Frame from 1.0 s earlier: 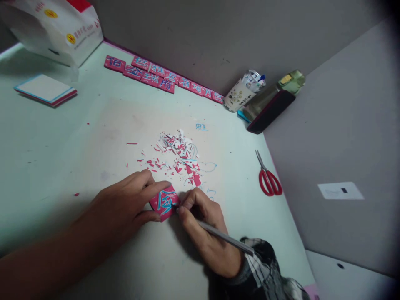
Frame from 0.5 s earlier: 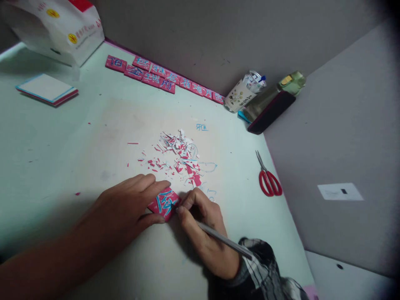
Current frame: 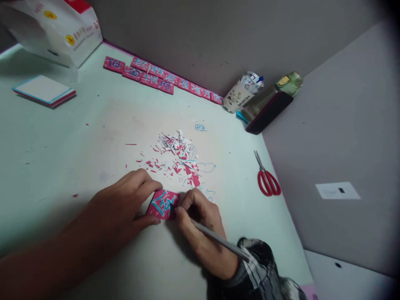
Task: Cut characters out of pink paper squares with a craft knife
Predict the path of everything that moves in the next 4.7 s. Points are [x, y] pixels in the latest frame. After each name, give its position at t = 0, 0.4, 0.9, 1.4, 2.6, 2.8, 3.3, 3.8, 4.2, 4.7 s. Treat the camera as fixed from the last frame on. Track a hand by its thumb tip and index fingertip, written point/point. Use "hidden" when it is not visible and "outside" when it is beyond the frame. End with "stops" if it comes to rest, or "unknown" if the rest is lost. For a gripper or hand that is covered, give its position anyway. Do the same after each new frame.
silver craft knife: [209, 232] [209, 230] [206, 230] [206, 230] [191, 260] [194, 256] [199, 250] [204, 237] [216, 218] [215, 221]
left hand: [152, 208]/[159, 195] [153, 214]/[155, 200] [153, 204]/[163, 194] [158, 205]/[165, 194] [155, 206]/[170, 200] [149, 203]/[168, 206] [159, 198]/[155, 209] [158, 204]/[160, 184] [161, 211]/[167, 186] [159, 211]/[168, 187]
right hand: [178, 209]/[186, 218] [178, 207]/[186, 218] [176, 207]/[185, 217] [176, 208]/[183, 218] [171, 220]/[169, 234] [171, 219]/[168, 232] [175, 213]/[176, 227] [174, 214]/[180, 223] [181, 206]/[190, 209] [182, 205]/[193, 213]

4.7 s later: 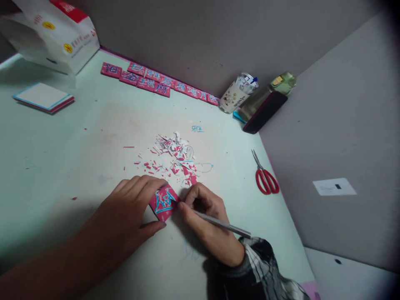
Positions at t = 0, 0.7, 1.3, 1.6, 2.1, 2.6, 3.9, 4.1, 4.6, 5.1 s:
silver craft knife: [212, 219] [211, 225] [211, 224] [210, 222] [211, 222] [210, 223] [208, 222] [209, 224] [206, 235] [205, 239]
right hand: [179, 205]/[191, 213] [178, 208]/[189, 214] [176, 207]/[187, 214] [177, 207]/[189, 214] [176, 207]/[188, 213] [176, 208]/[189, 213] [176, 208]/[188, 216] [175, 208]/[188, 218] [174, 211]/[184, 222] [174, 214]/[184, 224]

